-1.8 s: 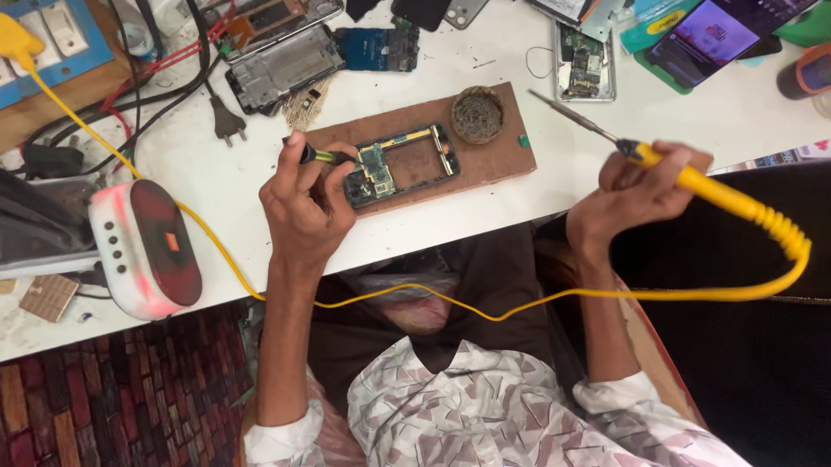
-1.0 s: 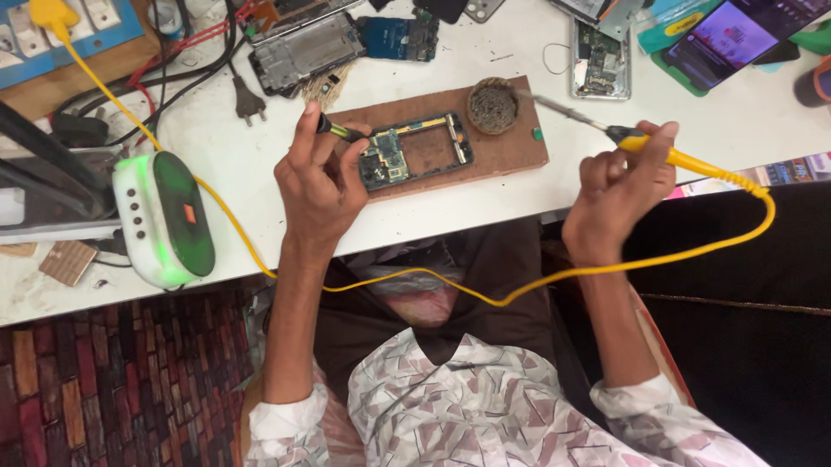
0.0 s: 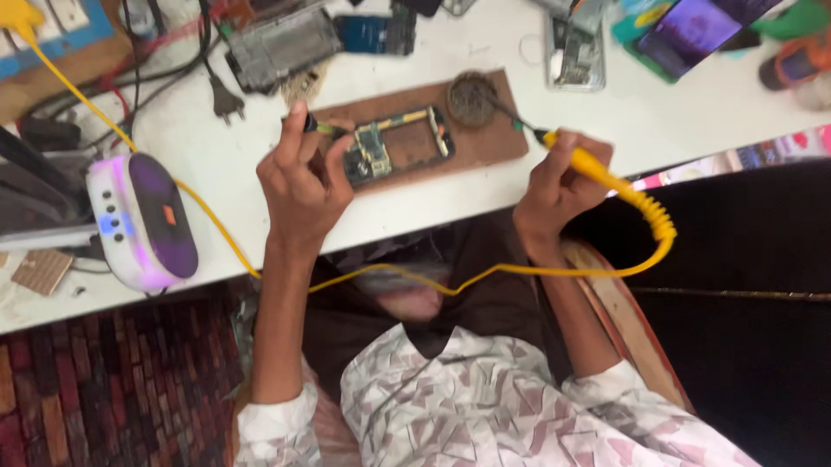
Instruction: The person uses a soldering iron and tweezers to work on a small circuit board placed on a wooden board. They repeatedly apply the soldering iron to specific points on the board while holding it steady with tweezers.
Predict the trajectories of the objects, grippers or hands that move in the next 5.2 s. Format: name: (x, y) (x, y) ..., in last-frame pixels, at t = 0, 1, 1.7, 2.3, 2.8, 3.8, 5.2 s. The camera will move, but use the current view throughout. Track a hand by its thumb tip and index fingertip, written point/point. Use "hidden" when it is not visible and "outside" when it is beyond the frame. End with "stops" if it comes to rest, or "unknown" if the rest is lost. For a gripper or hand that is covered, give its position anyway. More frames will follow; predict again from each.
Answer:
yellow soldering iron: (574, 156) (599, 183) (567, 221) (571, 235) (502, 165) (490, 166) (457, 132)
small green and black screwdriver: (327, 128) (328, 143) (326, 145) (327, 147) (325, 141) stops
right hand: (571, 138)/(563, 145) (600, 169)/(585, 170) (564, 216)/(561, 199) (581, 219)/(565, 213) (511, 152)/(500, 161) (480, 148)/(474, 159) (420, 113)/(442, 148)

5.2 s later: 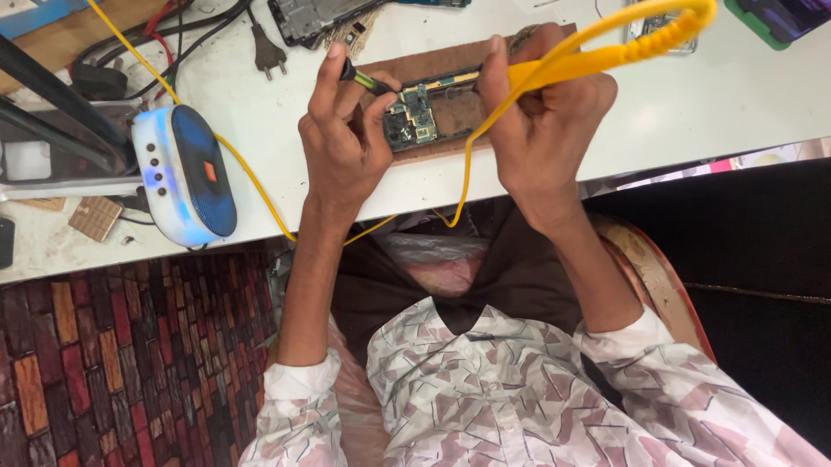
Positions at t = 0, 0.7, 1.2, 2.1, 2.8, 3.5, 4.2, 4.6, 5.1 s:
yellow soldering iron: (535, 74) (582, 143) (569, 139) (569, 145) (575, 143) (585, 129) (586, 158) (599, 194) (656, 300)
right hand: (493, 47)/(512, 94) (585, 110)/(572, 135) (567, 107)/(556, 131) (571, 113)/(559, 132) (572, 114)/(561, 136) (590, 93)/(569, 117) (595, 138)/(577, 142) (603, 207)/(613, 183) (666, 307)/(671, 279)

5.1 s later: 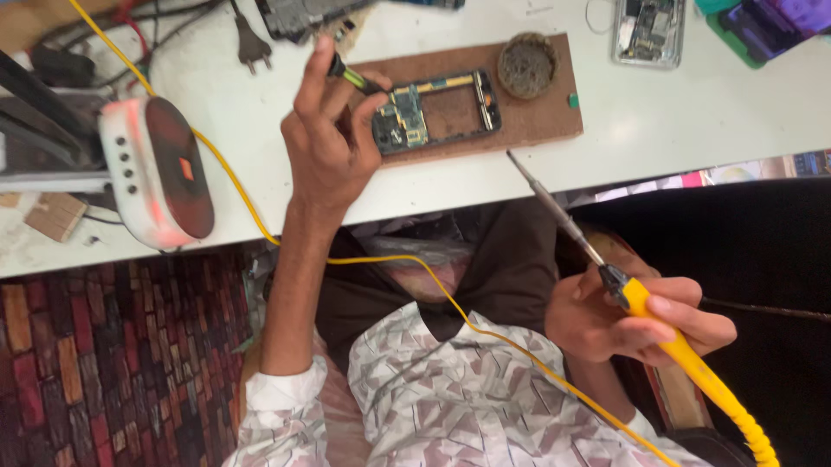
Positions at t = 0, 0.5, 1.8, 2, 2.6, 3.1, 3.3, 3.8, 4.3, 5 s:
yellow soldering iron: (648, 311) (654, 222) (688, 266) (607, 210) (587, 153) (571, 160) (572, 161) (546, 165) (545, 117) (540, 130)
left hand: (374, 83)/(325, 35) (378, 81)/(326, 30) (381, 86)/(334, 44) (380, 84)/(333, 35) (386, 82)/(340, 42) (388, 85)/(343, 49) (387, 87)/(342, 52) (384, 80)/(338, 39) (385, 76)/(342, 22) (384, 84)/(341, 41)
right hand: (659, 319)/(661, 290) (673, 203)/(646, 212) (726, 269)/(683, 262) (617, 236)/(612, 195) (607, 136)/(593, 140) (588, 141)/(573, 146) (586, 142)/(573, 151) (541, 139)/(533, 151) (528, 102)/(519, 108) (523, 104)/(514, 128)

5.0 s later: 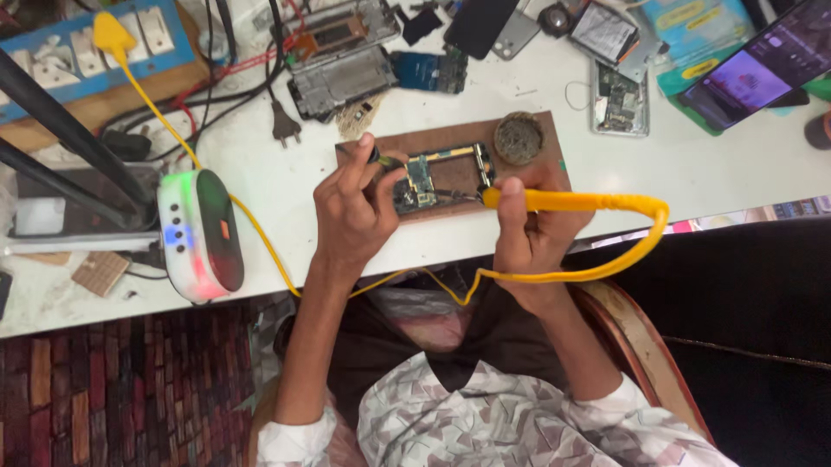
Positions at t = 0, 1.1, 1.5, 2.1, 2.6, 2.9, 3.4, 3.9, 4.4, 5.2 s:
yellow soldering iron: (526, 200) (556, 172) (544, 177) (543, 179) (537, 176) (539, 180) (514, 133) (490, 118) (494, 110) (511, 142)
small green and black screwdriver: (387, 161) (375, 168) (377, 168) (375, 164) (377, 169) (377, 168) (379, 165) (381, 163) (382, 161) (334, 200)
left hand: (395, 163)/(365, 135) (386, 168)/(356, 142) (384, 168)/(356, 141) (385, 169)/(355, 141) (385, 170)/(360, 145) (384, 171)/(356, 147) (389, 170)/(361, 143) (389, 168)/(358, 140) (391, 168)/(361, 139) (340, 193)/(339, 187)
right hand: (511, 180)/(505, 197) (579, 161)/(557, 162) (553, 167)/(538, 165) (548, 170)/(533, 170) (542, 162)/(528, 165) (542, 165)/(526, 171) (491, 113)/(489, 137) (470, 115)/(467, 131) (473, 107)/(477, 114) (477, 136)/(489, 141)

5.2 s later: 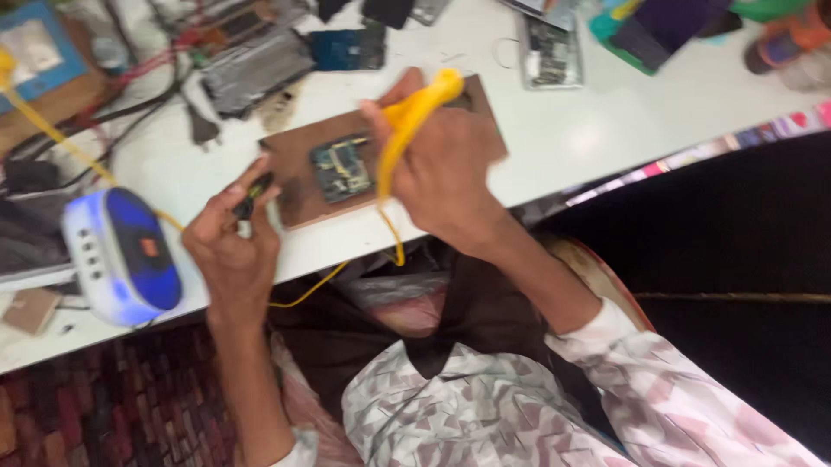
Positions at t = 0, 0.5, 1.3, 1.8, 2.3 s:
yellow soldering iron: (405, 110) (402, 104) (502, 157) (501, 166) (479, 162)
small green and black screwdriver: (253, 195) (315, 206) (260, 156) stops
left hand: (261, 187)/(253, 181) (298, 208)/(309, 194) (284, 156)/(270, 144) (296, 158)/(273, 140) (286, 152)/(268, 133)
right hand: (366, 108)/(384, 113) (369, 101)/(385, 109) (513, 141)/(498, 146) (515, 154)/(511, 156) (480, 148)/(480, 149)

